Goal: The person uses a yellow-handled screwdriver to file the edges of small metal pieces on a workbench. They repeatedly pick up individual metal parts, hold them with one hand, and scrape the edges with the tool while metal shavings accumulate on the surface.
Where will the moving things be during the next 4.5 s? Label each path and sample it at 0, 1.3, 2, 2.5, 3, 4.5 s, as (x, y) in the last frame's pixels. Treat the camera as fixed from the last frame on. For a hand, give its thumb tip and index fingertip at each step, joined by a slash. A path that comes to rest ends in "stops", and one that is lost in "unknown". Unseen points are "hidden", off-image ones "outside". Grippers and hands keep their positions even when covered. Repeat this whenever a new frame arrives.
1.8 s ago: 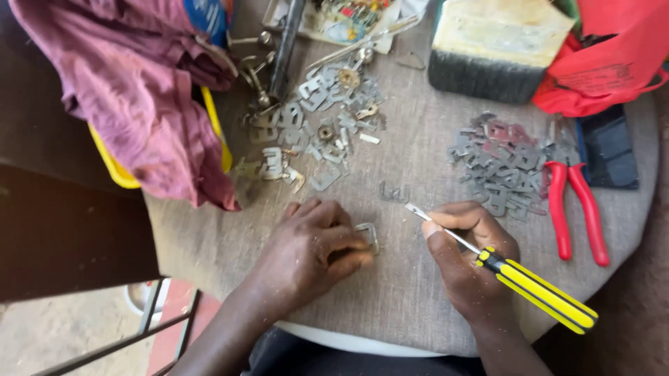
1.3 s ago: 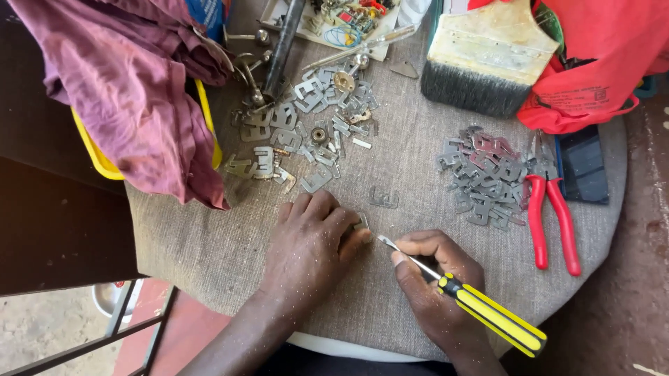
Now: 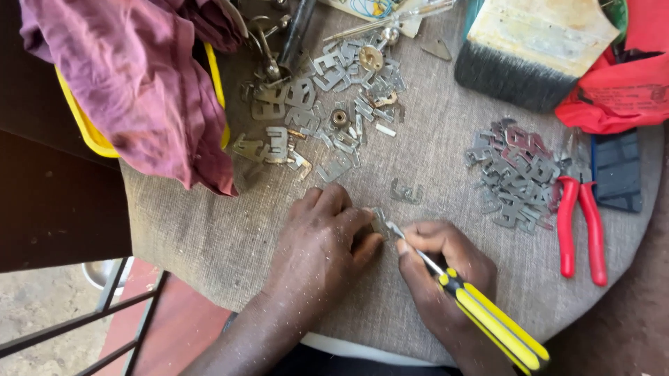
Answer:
yellow-handled screwdriver: (465, 294) (468, 301) (519, 253) (502, 265) (468, 320) (490, 317)
flat E-shaped metal piece: (376, 221) (374, 215) (379, 236) (384, 235) stops
right hand: (402, 245)/(404, 244) (406, 255)/(407, 250) (432, 234)/(431, 228) (417, 246)/(417, 233) (409, 262)/(415, 264) (422, 267)/(422, 268)

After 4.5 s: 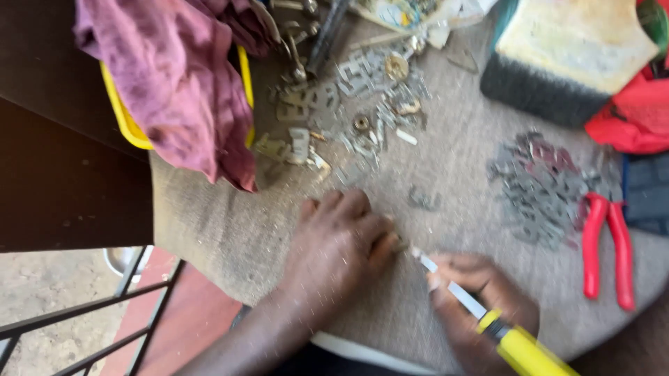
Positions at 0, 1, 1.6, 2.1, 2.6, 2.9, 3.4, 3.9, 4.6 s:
yellow-handled screwdriver: (502, 332) (475, 303) (465, 298) (540, 300) (524, 318) (506, 304) (486, 317) (479, 318) (475, 331)
left hand: (399, 238)/(381, 240) (393, 236)/(377, 239) (389, 233)/(368, 243) (392, 228)/(385, 225) (381, 228)/(380, 233) (416, 263)/(380, 253) (393, 242)/(378, 253) (390, 245)/(377, 251) (390, 246)/(374, 257)
right hand: (434, 275)/(434, 277) (416, 251)/(419, 250) (417, 246)/(417, 247) (455, 245)/(462, 243) (442, 271)/(446, 268) (432, 260)/(432, 255) (423, 265)/(430, 266) (424, 262)/(426, 262) (424, 276)/(426, 275)

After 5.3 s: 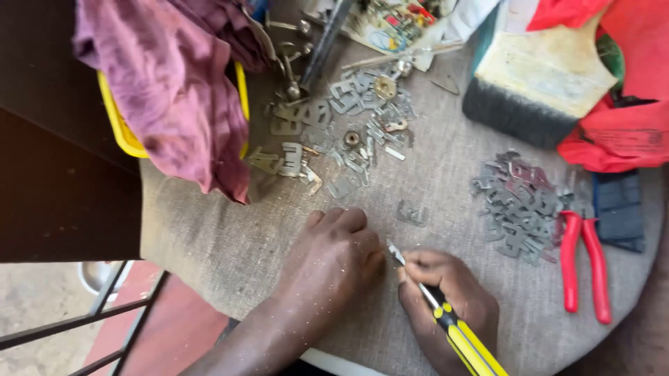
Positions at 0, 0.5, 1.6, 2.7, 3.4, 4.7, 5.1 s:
yellow-handled screwdriver: (454, 327) (442, 300) (458, 320) (457, 318) (489, 325) (588, 366) (545, 340)
flat E-shaped metal piece: (412, 213) (412, 213) (412, 213) (412, 213) (412, 213) hidden (405, 244)
left hand: (373, 249)/(363, 263) (366, 246)/(355, 254) (376, 249)/(362, 261) (372, 240)/(356, 249) (374, 246)/(363, 250) (430, 181)/(451, 174) (392, 237)/(377, 241)
right hand: (405, 275)/(407, 271) (391, 252)/(394, 251) (405, 273)/(408, 267) (400, 264)/(404, 261) (439, 256)/(441, 253) (541, 291)/(551, 294) (474, 278)/(478, 280)

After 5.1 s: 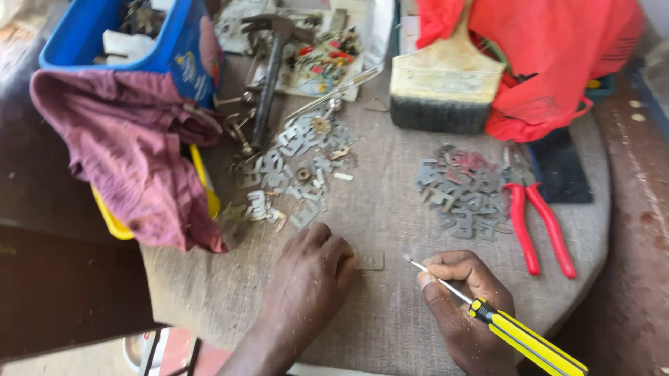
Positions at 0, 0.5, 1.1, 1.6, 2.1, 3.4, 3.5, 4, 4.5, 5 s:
yellow-handled screwdriver: (495, 319) (445, 327) (428, 317) (491, 335) (475, 304) (484, 317) (482, 318) (453, 296) (455, 283) (436, 290)
flat E-shaped metal piece: (369, 261) (367, 263) (368, 262) (428, 226) hidden hidden hidden hidden hidden hidden
left hand: (355, 258)/(344, 264) (355, 267)/(352, 268) (357, 267)/(346, 276) (419, 229)/(395, 248) (337, 189)/(342, 176) (348, 245)/(330, 263) (344, 238)/(328, 261) (353, 253)/(350, 235) (344, 247)/(328, 246) (338, 243)/(331, 255)
right hand: (427, 278)/(429, 278) (385, 288)/(390, 285) (382, 269)/(384, 270) (451, 282)/(464, 283) (446, 276)/(458, 273) (435, 272)/(445, 267) (429, 275)/(441, 272) (388, 270)/(392, 256) (390, 262)/(392, 259) (378, 262)/(382, 259)

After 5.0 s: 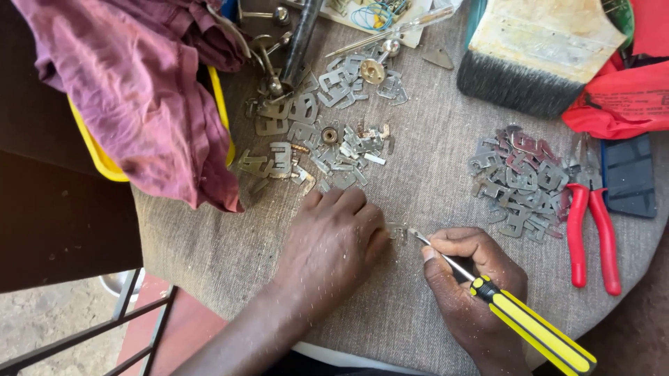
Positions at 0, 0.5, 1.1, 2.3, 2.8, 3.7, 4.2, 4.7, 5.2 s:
yellow-handled screwdriver: (499, 300) (474, 308) (477, 294) (473, 285) (489, 299) (477, 295) (491, 310) (488, 301) (536, 286)
left hand: (383, 223)/(370, 234) (384, 225)/(373, 238) (384, 231)/(370, 247) (379, 229)/(367, 242) (385, 234)/(373, 244) (378, 229)/(370, 237) (388, 232)/(376, 242) stops
right hand: (427, 252)/(433, 250) (418, 253)/(424, 257) (418, 243)/(420, 243) (412, 238)/(412, 237) (428, 251)/(426, 250) (414, 247)/(418, 245) (430, 258)/(435, 260) (429, 255)/(431, 254) (446, 248)/(456, 246)

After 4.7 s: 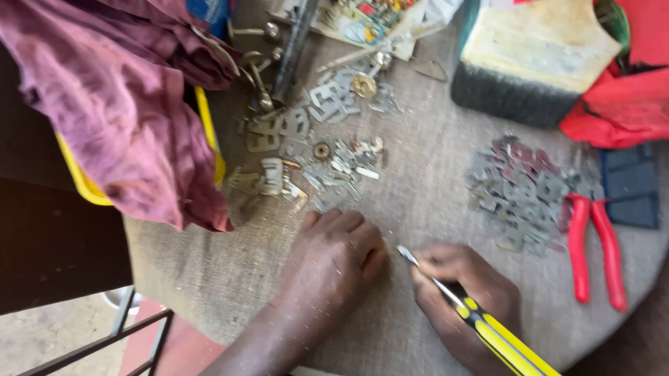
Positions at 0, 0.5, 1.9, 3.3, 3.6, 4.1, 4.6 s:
yellow-handled screwdriver: (480, 320) (529, 301) (479, 319) (483, 316) (481, 320) (463, 315) (494, 329)
left hand: (379, 246)/(364, 260) (374, 251)/(368, 257) (380, 249)/(364, 256) (383, 245)/(365, 251) (382, 246)/(368, 252) (379, 243)/(361, 251) (381, 261)/(364, 263)
right hand: (418, 270)/(420, 269) (436, 262)/(446, 260) (409, 275)/(409, 272) (408, 276)/(407, 272) (409, 284)/(407, 278) (394, 276)/(396, 271) (418, 281)/(424, 280)

